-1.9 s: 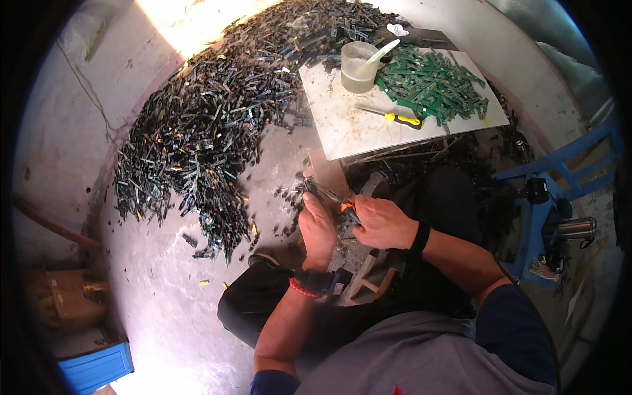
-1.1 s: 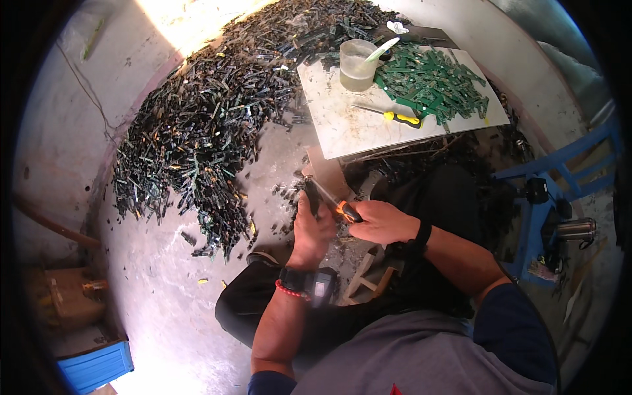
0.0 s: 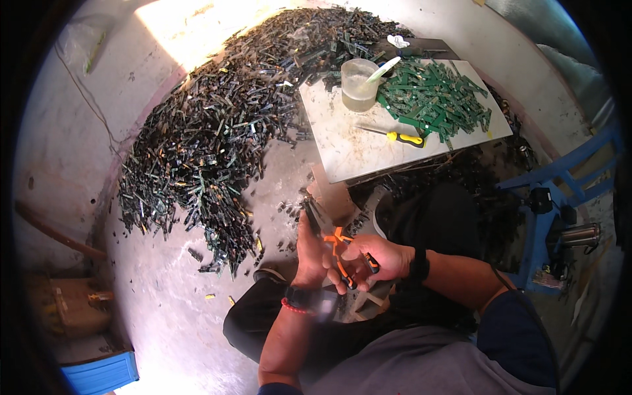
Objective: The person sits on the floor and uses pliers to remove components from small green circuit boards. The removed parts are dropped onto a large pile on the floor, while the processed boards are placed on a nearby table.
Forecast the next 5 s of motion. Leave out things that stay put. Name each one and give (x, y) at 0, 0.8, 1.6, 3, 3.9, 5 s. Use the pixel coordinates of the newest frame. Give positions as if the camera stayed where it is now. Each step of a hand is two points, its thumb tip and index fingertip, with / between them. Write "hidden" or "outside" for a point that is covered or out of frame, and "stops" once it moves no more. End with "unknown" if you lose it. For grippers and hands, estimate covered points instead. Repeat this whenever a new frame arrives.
left hand: (301, 213)/(333, 211) (300, 215)/(326, 209) (302, 216)/(319, 236) (298, 213)/(324, 221) (297, 215)/(323, 215) (288, 212)/(307, 233)
right hand: (344, 253)/(330, 267) (342, 241)/(325, 258) (349, 253)/(352, 249) (347, 258)/(333, 266) (347, 255)/(334, 265) (350, 255)/(333, 260)

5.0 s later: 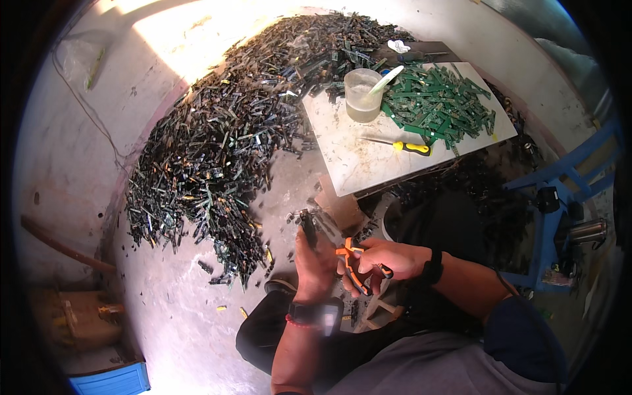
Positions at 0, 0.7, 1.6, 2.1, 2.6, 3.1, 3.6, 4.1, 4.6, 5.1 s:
orange and black needle-nose pliers: (347, 251) (374, 178) (364, 156) stops
yellow and black screwdriver: (400, 146) (400, 146) (399, 147) (393, 141) (382, 169) (373, 172) (371, 164) (357, 137) (359, 140) (362, 145)
small dark circuit board strip: (308, 228) (318, 227) (339, 195) (342, 193) (346, 193) (348, 191) (351, 187) (352, 179) stops
left hand: (297, 227)/(317, 247) (311, 226)/(324, 248) (330, 194)/(346, 215) (332, 192)/(350, 213) (334, 192)/(353, 213) (334, 190)/(354, 212) (340, 189)/(358, 212) stops
right hand: (360, 268)/(344, 273) (378, 203)/(386, 189) (415, 158)/(417, 147) (411, 155)/(408, 143) (392, 168)/(395, 165) (380, 175)/(385, 169) (355, 159)/(363, 169) (338, 122)/(349, 143) (342, 122)/(354, 143) (348, 128)/(362, 149)

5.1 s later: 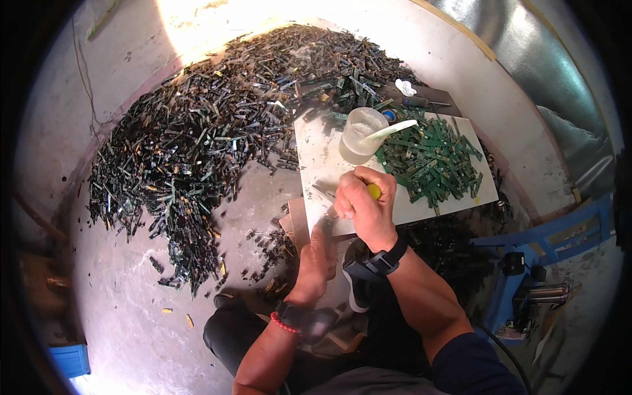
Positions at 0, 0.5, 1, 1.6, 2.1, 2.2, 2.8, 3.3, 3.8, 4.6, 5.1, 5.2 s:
orange and black needle-nose pliers: (328, 197) (328, 197) (328, 197) (328, 197) (328, 197) (328, 197) (328, 197) (328, 197) (328, 197) (328, 197) (328, 197) (357, 206)
yellow and black screwdriver: (357, 200) (353, 180) (353, 198) (341, 193) (355, 189) (353, 192) (339, 178) (351, 196) (344, 180) (376, 196) stops
right hand: (344, 176)/(353, 201) (340, 154)/(350, 175) (338, 178)/(349, 199) (318, 178)/(334, 198) (341, 167)/(350, 191) (338, 172)/(347, 195) (319, 155)/(328, 175) (334, 173)/(341, 197) (327, 154)/(341, 175) (404, 183)/(407, 194) (375, 201)/(387, 196) (366, 219)/(378, 204)

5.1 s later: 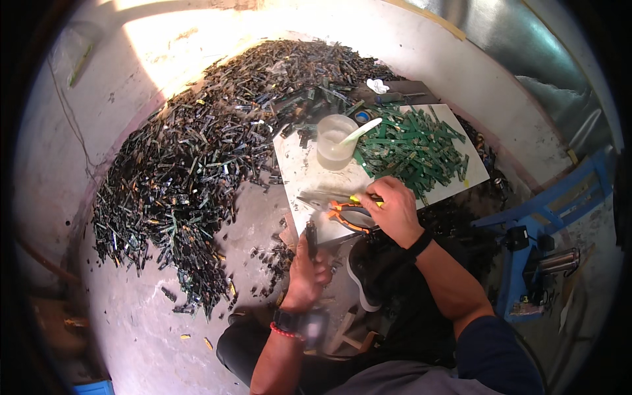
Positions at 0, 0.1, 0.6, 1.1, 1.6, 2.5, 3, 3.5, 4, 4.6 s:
orange and black needle-nose pliers: (336, 210) (336, 211) (337, 211) (352, 205) (334, 291) (312, 286) (310, 289) stops
small dark circuit board strip: (311, 237) (311, 238) (311, 238) (308, 241) (301, 257) (287, 255) (284, 258) (280, 262) stops
left hand: (301, 236)/(316, 258) (301, 236)/(316, 258) (301, 237)/(317, 257) (298, 239)/(314, 261) (286, 252)/(306, 276) (281, 258)/(307, 264) (271, 261)/(305, 268) (269, 264)/(300, 270) (269, 266)/(295, 287) (268, 266)/(298, 276)
right hand: (359, 203)/(370, 196) (353, 221)/(362, 205) (353, 234)/(356, 203) (361, 241)/(343, 225) (351, 316)/(328, 306) (326, 307)/(308, 307) (328, 313)/(307, 312) (317, 298)/(305, 311) (319, 303)/(310, 312) (320, 307)/(305, 316)

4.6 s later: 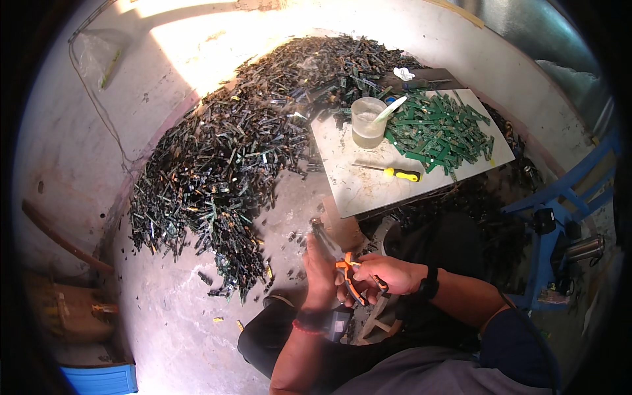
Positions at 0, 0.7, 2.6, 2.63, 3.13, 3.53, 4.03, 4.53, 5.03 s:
orange and black needle-nose pliers: (346, 263) (346, 260) (361, 278) (363, 282) (382, 301) (373, 292) (374, 281) (369, 287) (362, 292)
small dark circuit board strip: (318, 233) (319, 232) (314, 290) (317, 295) (334, 305) (332, 301) (333, 289) (332, 289) (328, 286)
left hand: (307, 236)/(335, 248) (309, 234)/(332, 257) (307, 283)/(324, 305) (309, 287)/(325, 310) (325, 303)/(340, 326) (321, 301)/(341, 319) (328, 293)/(347, 302) stops
right hand: (356, 273)/(341, 283) (354, 269)/(344, 283) (373, 284)/(368, 273) (374, 287)/(369, 276) (393, 313)/(391, 300) (390, 301)/(390, 290) (393, 286)/(393, 276) (390, 294)/(389, 282) (378, 304)/(382, 293)

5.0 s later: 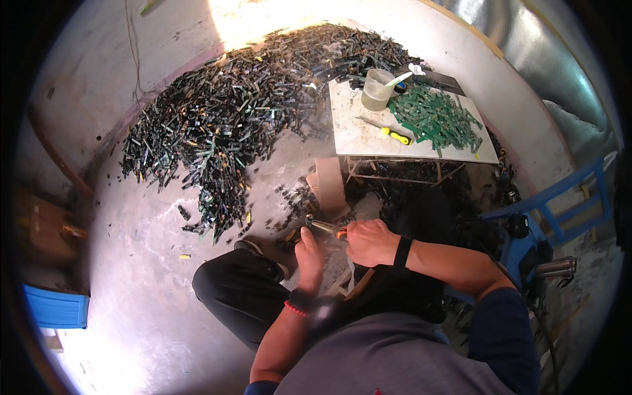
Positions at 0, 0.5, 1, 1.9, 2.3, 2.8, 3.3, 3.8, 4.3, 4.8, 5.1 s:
orange and black needle-nose pliers: (340, 232) (338, 233) (336, 235) (347, 235) (343, 228) (340, 227) (339, 230) (350, 226) (356, 243) (336, 259) (336, 257)
right hand: (353, 247)/(358, 239) (355, 246)/(362, 245) (347, 248)/(354, 240) (359, 247)/(368, 244) (359, 239)/(365, 228) (356, 238)/(360, 227) (358, 241)/(360, 236) (365, 237)/(367, 232) (363, 258)/(350, 266) (341, 272)/(323, 280) (342, 270)/(325, 279)

